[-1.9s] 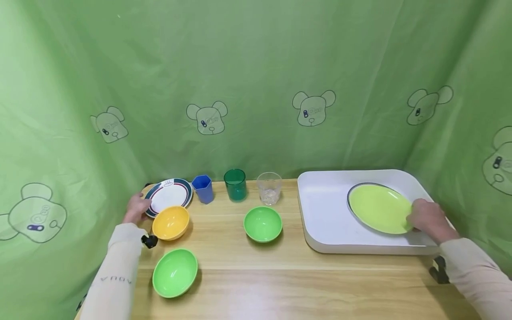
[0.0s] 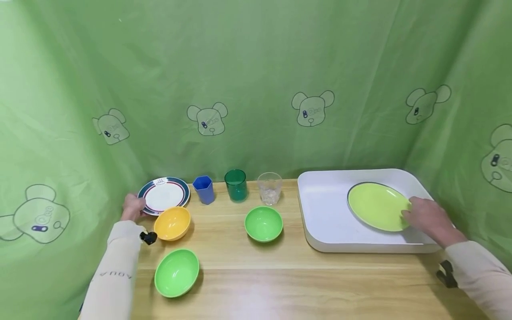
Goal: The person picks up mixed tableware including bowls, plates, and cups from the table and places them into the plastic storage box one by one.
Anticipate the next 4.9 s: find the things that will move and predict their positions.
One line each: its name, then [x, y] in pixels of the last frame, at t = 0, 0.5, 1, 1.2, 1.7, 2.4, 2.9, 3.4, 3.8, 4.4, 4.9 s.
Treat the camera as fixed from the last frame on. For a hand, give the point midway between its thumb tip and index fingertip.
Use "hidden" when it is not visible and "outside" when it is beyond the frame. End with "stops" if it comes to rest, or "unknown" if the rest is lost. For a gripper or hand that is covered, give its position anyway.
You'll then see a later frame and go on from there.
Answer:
white plate with teal rim: [164, 196] [159, 192] [152, 186] [151, 186] [156, 181] [181, 178] [198, 179] [213, 181] [225, 181] [234, 179] [245, 179]
left hand: [157, 201] [152, 200] [146, 199] [145, 197] [147, 189] [169, 182] [185, 181] [200, 181] [211, 181] [219, 178] [230, 178]
right hand: [418, 210] [420, 200] [414, 193] [411, 189] [398, 181] [387, 179] [377, 176] [369, 176] [363, 175] [358, 172] [354, 169]

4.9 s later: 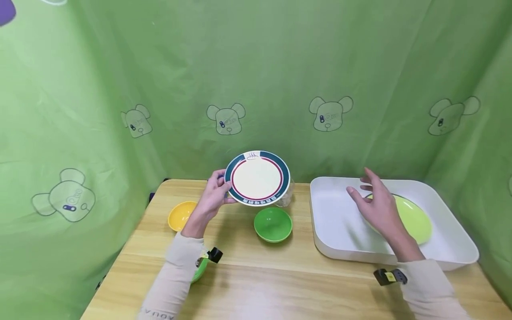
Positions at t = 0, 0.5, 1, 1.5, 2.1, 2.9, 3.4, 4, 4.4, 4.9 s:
white plate with teal rim: [258, 179] [270, 180] [281, 184] [286, 187] [293, 189] [299, 193] [304, 192] [314, 194] [322, 194] [341, 195]
left hand: [243, 177] [255, 177] [265, 180] [270, 182] [277, 183] [282, 188] [285, 192] [285, 197] [278, 199] [271, 199]
right hand: [369, 177] [353, 178] [343, 179] [335, 179] [332, 182] [338, 186] [344, 184] [355, 184] [363, 185] [382, 188]

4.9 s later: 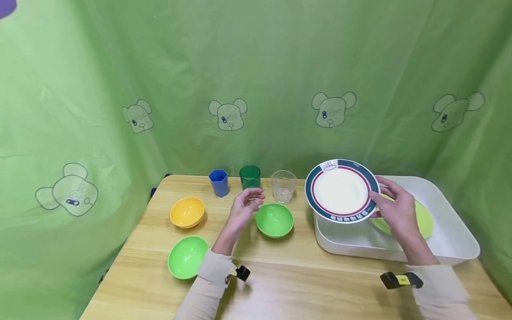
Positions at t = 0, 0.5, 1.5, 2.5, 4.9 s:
white plate with teal rim: [342, 191] [361, 192] [383, 195] [390, 201] hidden
green plastic bowl: [274, 220] [274, 220] [274, 220] [274, 220] [269, 209]
left hand: [273, 195] [270, 196] [275, 204] [275, 211] [269, 202]
right hand: [384, 184] [401, 186] [426, 189] [433, 194] unknown

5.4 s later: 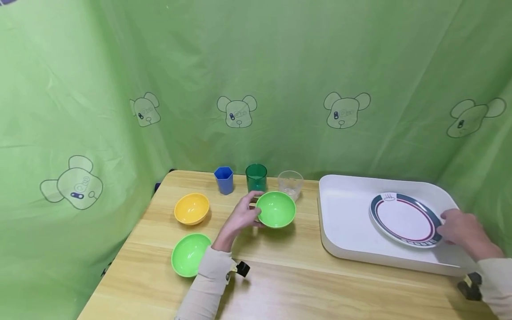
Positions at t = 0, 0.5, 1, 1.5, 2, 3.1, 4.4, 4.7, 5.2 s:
green plastic bowl: [276, 209] [278, 208] [279, 206] [281, 201] [287, 199] [305, 200] [317, 200] [319, 200] [321, 201]
left hand: [274, 201] [276, 200] [277, 198] [279, 194] [285, 192] [302, 191] [313, 193] stops

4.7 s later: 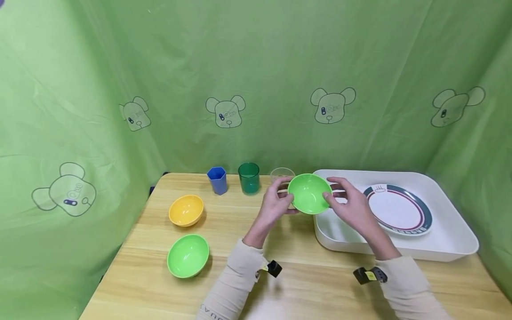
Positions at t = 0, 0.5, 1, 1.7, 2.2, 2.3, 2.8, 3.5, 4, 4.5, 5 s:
green plastic bowl: [310, 194] [312, 195] [314, 197] [323, 193] [332, 187] [334, 186] [341, 185] [343, 187] [344, 188] stops
left hand: [306, 187] [308, 188] [311, 189] [309, 189] [294, 193] [291, 194] [275, 200] [243, 206] [229, 219] [221, 230] [213, 238]
right hand: [338, 185] [339, 189] [341, 190] [351, 185] [361, 178] [363, 177] [367, 178] [370, 182] [370, 184] stops

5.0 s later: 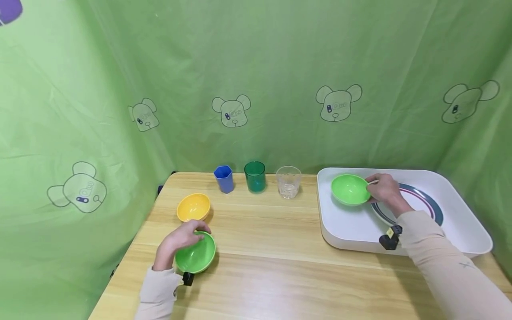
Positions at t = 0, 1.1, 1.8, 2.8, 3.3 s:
green plastic bowl: [195, 252] [207, 245] [216, 233] [229, 212] [233, 203]
left hand: [220, 235] [217, 231] [220, 221] [229, 205] [232, 196]
right hand: [378, 185] [376, 186] [374, 184] [373, 177] [368, 173]

